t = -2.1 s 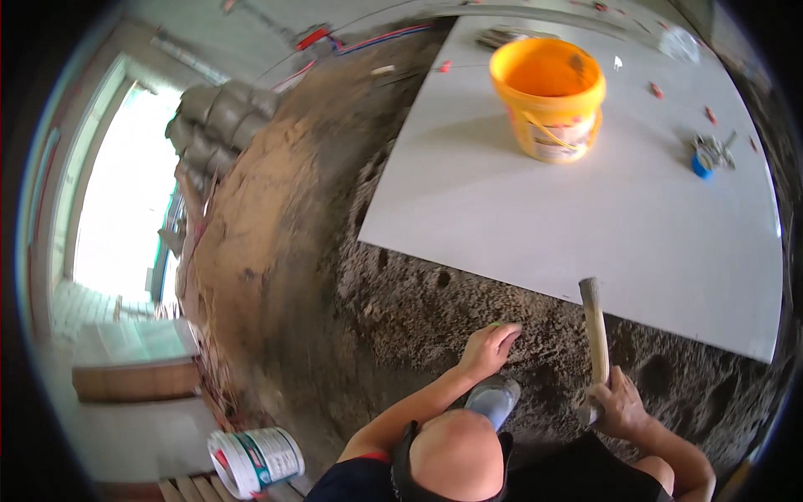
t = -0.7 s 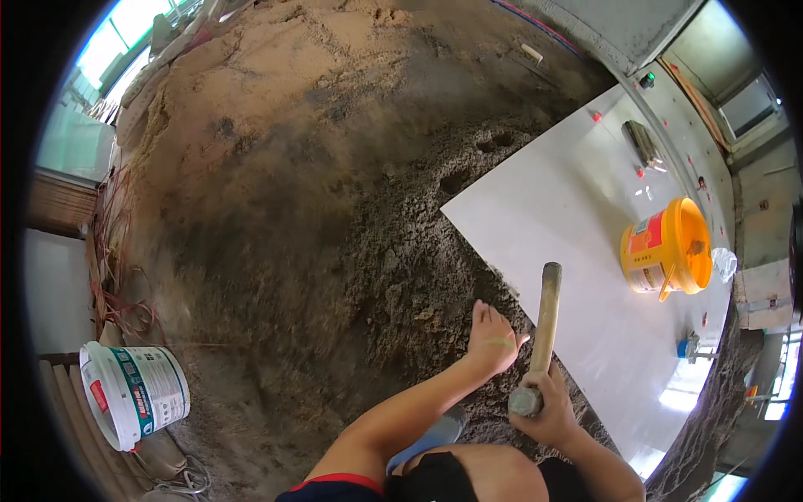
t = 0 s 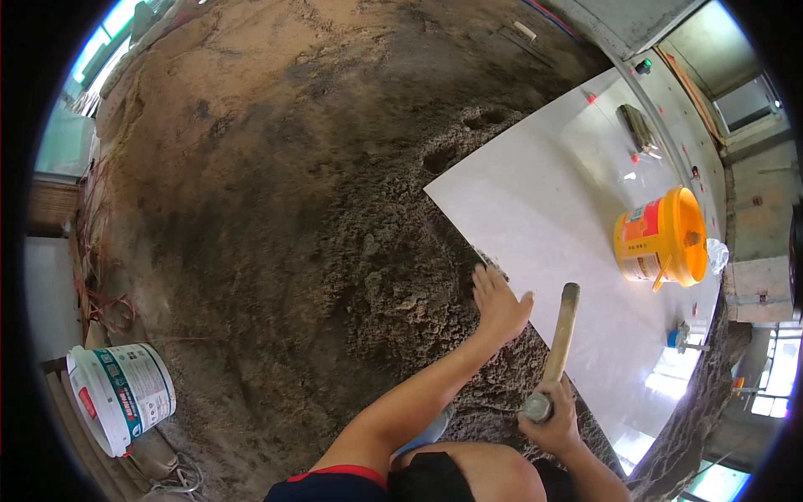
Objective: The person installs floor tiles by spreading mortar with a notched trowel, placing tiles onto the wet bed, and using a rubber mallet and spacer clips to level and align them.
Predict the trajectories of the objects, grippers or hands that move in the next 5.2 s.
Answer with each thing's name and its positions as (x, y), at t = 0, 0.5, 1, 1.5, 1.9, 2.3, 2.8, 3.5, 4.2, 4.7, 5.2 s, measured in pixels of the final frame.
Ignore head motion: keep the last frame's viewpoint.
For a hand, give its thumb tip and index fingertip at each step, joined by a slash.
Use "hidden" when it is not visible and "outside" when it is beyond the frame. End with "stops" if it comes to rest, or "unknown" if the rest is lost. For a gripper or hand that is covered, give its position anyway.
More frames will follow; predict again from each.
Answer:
hammer with wooden handle: (556, 359) (560, 364) (460, 328) (416, 289) (411, 292) (419, 284) (427, 284) (425, 285) (430, 288) (418, 291) (413, 302)
left hand: (526, 284)/(484, 258) (533, 295)/(515, 256) (393, 284)/(388, 262) (378, 314)/(381, 307) (371, 300)/(373, 298) (369, 298)/(373, 295) (372, 306)/(375, 306) (374, 302)/(378, 300) (374, 313)/(375, 312) (372, 310)/(373, 311) (347, 302)/(346, 292)
right hand: (525, 415)/(538, 392) (527, 420)/(542, 398) (436, 397)/(435, 356) (385, 339)/(388, 310) (381, 337)/(382, 309) (373, 333)/(375, 308) (377, 338)/(384, 307) (379, 336)/(388, 305) (384, 341)/(384, 317) (386, 340)/(384, 315) (388, 365)/(386, 335)

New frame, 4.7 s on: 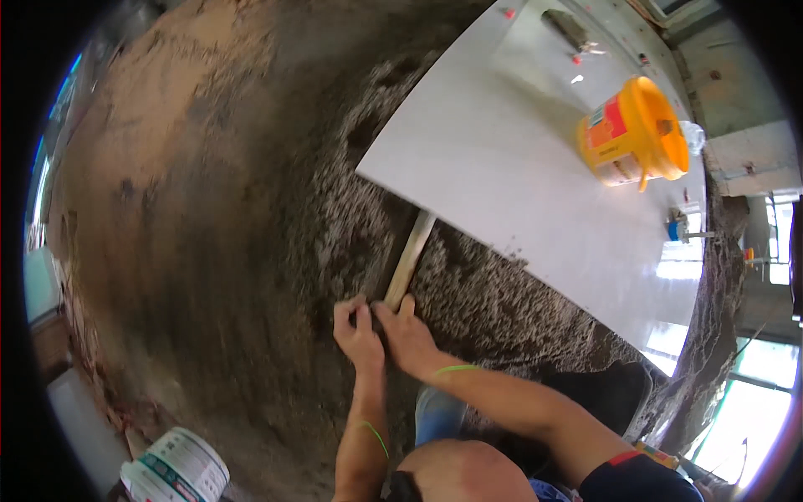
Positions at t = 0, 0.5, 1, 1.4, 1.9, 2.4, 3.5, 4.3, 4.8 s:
hammer with wooden handle: (404, 270) (418, 286) (686, 387) (635, 421) (636, 397) (642, 397) (670, 276) stops
left hand: (365, 306)/(367, 306) (336, 310)/(333, 298) (524, 241)/(520, 212) (526, 268)/(523, 222) (500, 254)/(508, 212) (509, 262)/(508, 216) (500, 265)/(486, 225) (554, 337)/(543, 329) outside
right hand: (391, 329)/(380, 305) (399, 356)/(387, 327) (651, 418)/(661, 393) (624, 441)/(619, 439) (619, 414)/(615, 409) (625, 414)/(621, 412) (645, 290)/(654, 277) (522, 493)/(521, 487) outside

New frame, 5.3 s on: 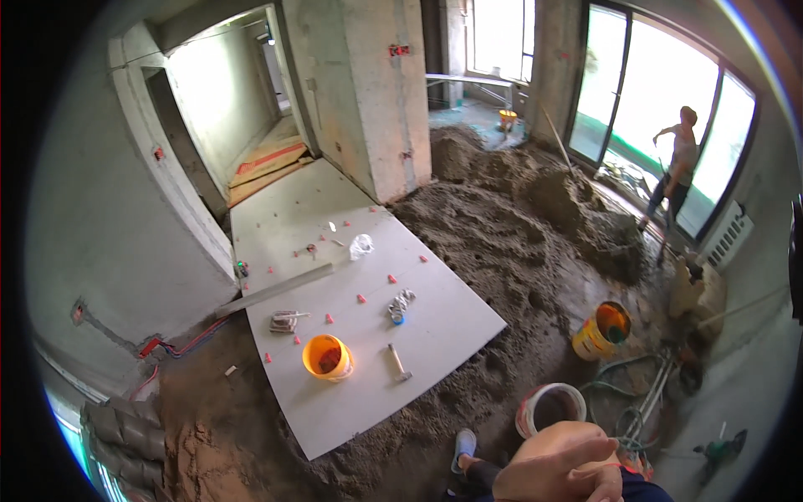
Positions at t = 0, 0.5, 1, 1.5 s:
left hand: (408, 483)/(400, 484) outside outside (415, 470)/(418, 477)
right hand: outside outside (565, 462)/(569, 464) (590, 440)/(589, 443)

